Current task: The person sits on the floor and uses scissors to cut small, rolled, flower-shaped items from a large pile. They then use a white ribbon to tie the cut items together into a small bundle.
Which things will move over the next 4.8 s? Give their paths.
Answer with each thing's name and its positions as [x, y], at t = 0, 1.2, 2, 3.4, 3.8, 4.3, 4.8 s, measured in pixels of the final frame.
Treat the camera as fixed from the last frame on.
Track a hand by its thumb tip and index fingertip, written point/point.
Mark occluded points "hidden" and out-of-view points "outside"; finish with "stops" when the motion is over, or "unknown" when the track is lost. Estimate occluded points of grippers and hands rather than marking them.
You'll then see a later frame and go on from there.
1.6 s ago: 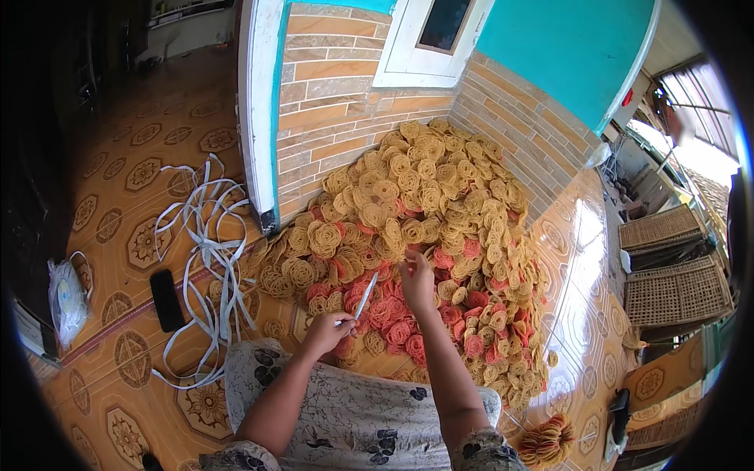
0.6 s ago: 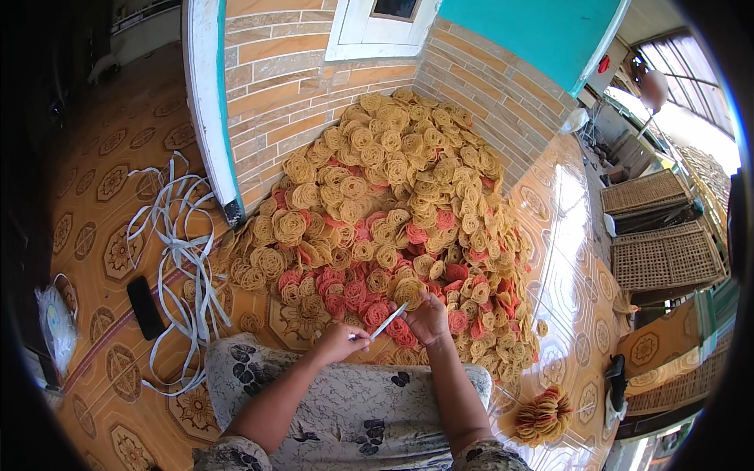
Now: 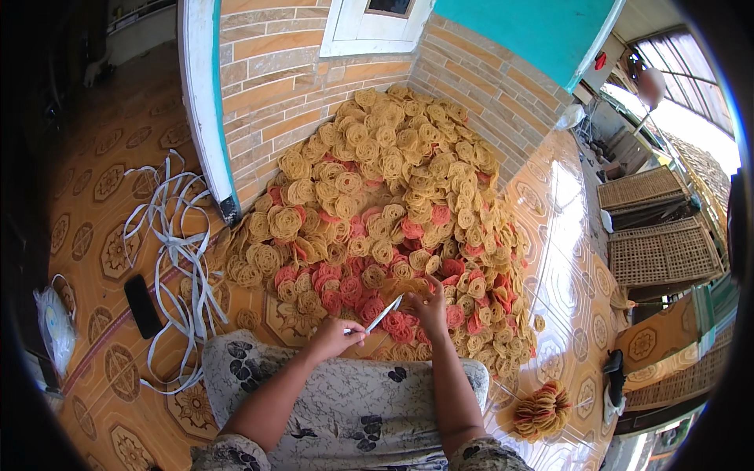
white plastic threading ribbon: [382, 316] [379, 312] [373, 307] [361, 290] [363, 291] [354, 281] [366, 288]
left hand: [364, 337]/[365, 334] [362, 328]/[365, 325] [359, 326]/[362, 324] [344, 313]/[343, 312] [346, 314]/[345, 313] [339, 307]/[339, 306] [346, 314]/[344, 312]
right hand: [413, 290]/[422, 279] [428, 281]/[427, 282] [408, 295]/[411, 291] [377, 288]/[381, 274] [386, 279]/[394, 281] [367, 296]/[369, 282] [381, 278]/[384, 279]

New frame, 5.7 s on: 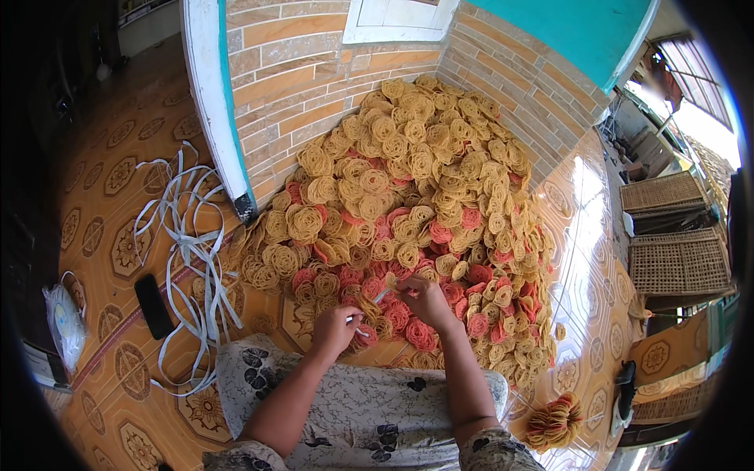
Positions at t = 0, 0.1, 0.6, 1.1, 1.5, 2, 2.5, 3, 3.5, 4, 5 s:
white plastic threading ribbon: [379, 296] [376, 291] [367, 275] [375, 274] [385, 283] [383, 277] [389, 286] [396, 283] [400, 284] [395, 279] [404, 288]
bunch of flower-shaped crackers: [369, 309] [365, 305] [357, 294] [364, 293] [370, 300] [370, 296] [375, 296] [377, 300] [381, 301] [378, 296] [383, 307]
right hand: [401, 293]/[401, 286] [401, 288]/[397, 281] [394, 254]/[391, 244] [383, 299]/[384, 291] [408, 263]/[409, 263] [415, 262]/[420, 252] [406, 281]/[404, 281] [417, 282]/[415, 274] [421, 275]/[418, 281] [419, 294]/[410, 285] [423, 282]/[427, 281]

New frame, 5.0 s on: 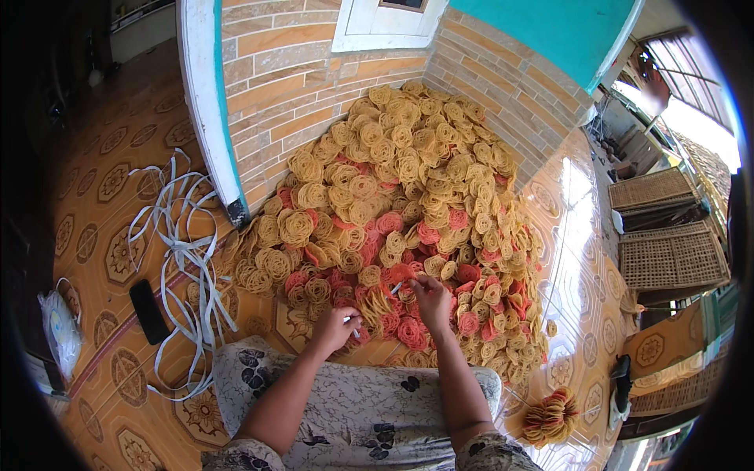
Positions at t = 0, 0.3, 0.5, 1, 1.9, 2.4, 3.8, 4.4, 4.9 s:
white plastic threading ribbon: [395, 288] [392, 299] [401, 292] [380, 328] [397, 332] [361, 297] [380, 306] [392, 323] [391, 323]
bunch of flower-shaped crackers: [375, 307] [375, 308] [380, 310] [387, 344] [387, 357] [365, 343] [366, 341] [370, 352] [369, 351]
red flower-shaped cracker: [401, 276] [389, 290] [394, 295] hidden hidden hidden hidden hidden hidden
left hand: [361, 319]/[358, 318] [361, 319]/[357, 317] [363, 322]/[359, 319] [391, 336]/[391, 318] [393, 340]/[395, 331] [363, 310]/[367, 317] [372, 320]/[376, 326] [377, 334]/[377, 338] [378, 332]/[379, 337]
right hand: [413, 282]/[417, 281] [401, 297]/[401, 290] [415, 284]/[411, 285] [408, 318]/[410, 314] [407, 325]/[409, 314] outside [424, 286]/[424, 273] [411, 310]/[418, 286] [416, 307]/[416, 284]

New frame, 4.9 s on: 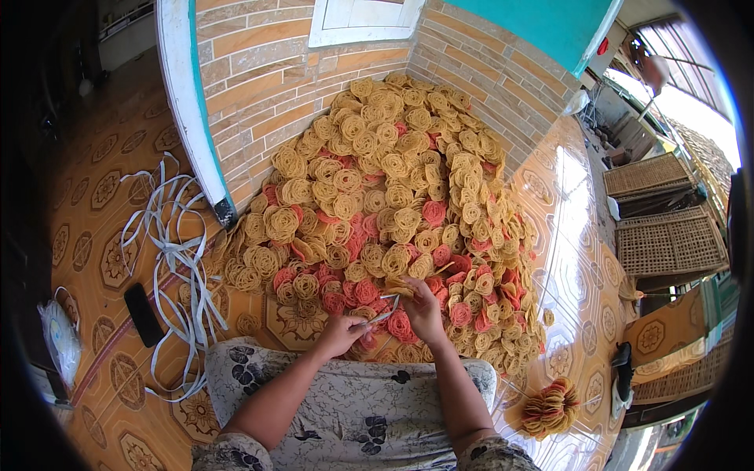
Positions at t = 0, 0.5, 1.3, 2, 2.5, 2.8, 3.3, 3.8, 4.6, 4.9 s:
white plastic threading ribbon: [382, 317] [385, 317] [380, 309] [376, 306] [375, 308] [369, 304] [372, 304] [374, 293] stops
bunch of flower-shaped crackers: [360, 346] [360, 346] [360, 344] [354, 343] [355, 344] [355, 343] [358, 345] [359, 335] [361, 312] [362, 312]
yellow flower-shaped cracker: [399, 287] [400, 288] [403, 283] [363, 316] [362, 317] [359, 314] [363, 319] hidden hidden hidden
yellow flower-shaped cracker: hidden hidden hidden hidden [391, 282] [379, 292] [380, 294] [367, 298] hidden hidden
left hand: [369, 327]/[370, 332] [368, 323]/[370, 321] [367, 324]/[367, 324] [361, 323]/[362, 324] [361, 323]/[361, 328] [357, 319]/[359, 329] [362, 322]/[365, 330] [357, 315]/[361, 323] stops
right hand: [405, 299]/[404, 276] [416, 289]/[413, 273] [408, 288]/[413, 288] [397, 289]/[404, 283] [397, 288]/[401, 289] [409, 287]/[413, 271] [405, 282]/[406, 281] [401, 283]/[404, 272] [393, 278]/[405, 260] [387, 285]/[398, 273]

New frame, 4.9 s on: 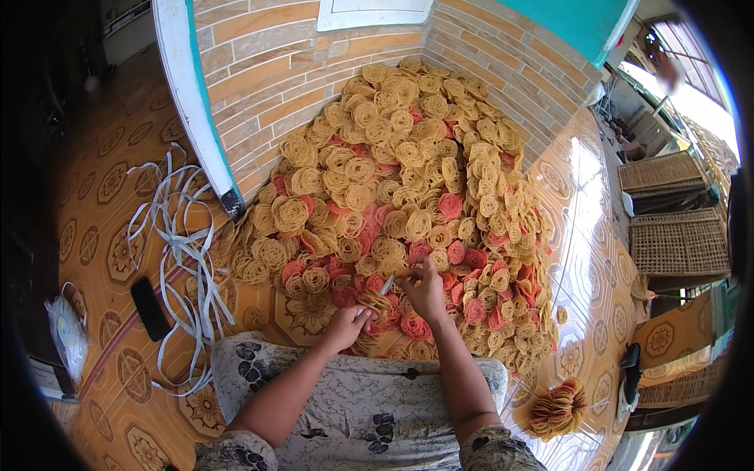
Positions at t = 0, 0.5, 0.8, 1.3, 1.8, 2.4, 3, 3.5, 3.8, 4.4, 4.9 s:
white plastic threading ribbon: [385, 287] [370, 272] [378, 276] [382, 277] [384, 280] [388, 277] [362, 310] [394, 279] [364, 310] stops
bunch of flower-shaped crackers: [373, 306] [360, 293] [367, 295] [369, 293] [371, 297] [373, 294] [379, 299] [381, 294] stops
red flower-shaped cracker: hidden hidden hidden hidden hidden hidden hidden [408, 261] [393, 274] [395, 285] [396, 287]
red flower-shaped cracker: hidden hidden hidden hidden hidden hidden hidden hidden hidden [454, 255] [425, 270]
left hand: [369, 309]/[372, 319] [358, 299]/[362, 307] [364, 301]/[368, 308] [365, 303]/[368, 311] [366, 305]/[369, 313] [367, 305]/[370, 311] [369, 309]/[371, 316] stops
right hand: [400, 279]/[411, 267] [391, 257]/[393, 250] [390, 264]/[395, 265] [404, 280]/[402, 271] [408, 270]/[408, 270] [411, 256]/[420, 243] [399, 293]/[384, 278] [420, 264]/[423, 266] [404, 277]/[412, 275] [456, 262]/[456, 247] [441, 264]/[439, 264]

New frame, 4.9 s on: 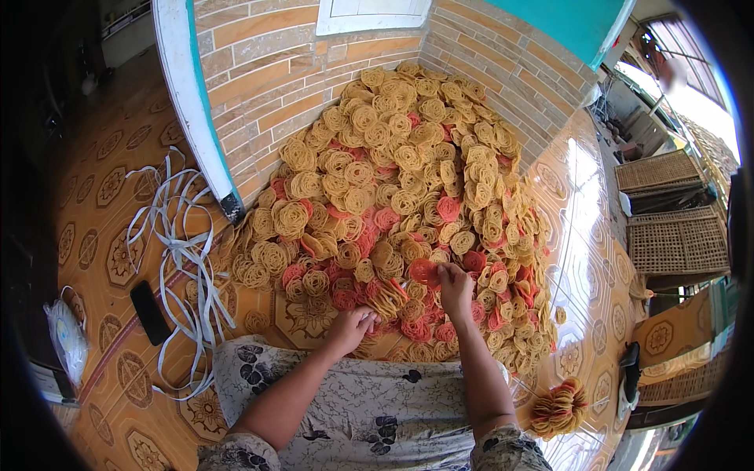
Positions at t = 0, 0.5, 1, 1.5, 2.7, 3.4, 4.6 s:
white plastic threading ribbon: [368, 313] [367, 315] [396, 307] [350, 334] [384, 287] [383, 297] [375, 296]
bunch of flower-shaped crackers: [385, 298] [387, 298] [391, 307] [425, 319] [380, 332] [373, 338] [365, 337]
red flower-shaped cracker: [424, 272] [408, 283] [408, 300] [458, 301] hidden hidden hidden
left hand: [375, 314]/[375, 319] [372, 312]/[375, 320] [372, 310]/[372, 308] [316, 285]/[329, 289] [373, 313]/[377, 313] [373, 315]/[377, 316] [367, 311]/[369, 310]
right hand: [440, 266]/[438, 266] [420, 283]/[419, 279] [422, 300]/[425, 300] [485, 295]/[487, 299] [424, 249]/[430, 245] [405, 279]/[407, 275] [392, 284]/[390, 277]

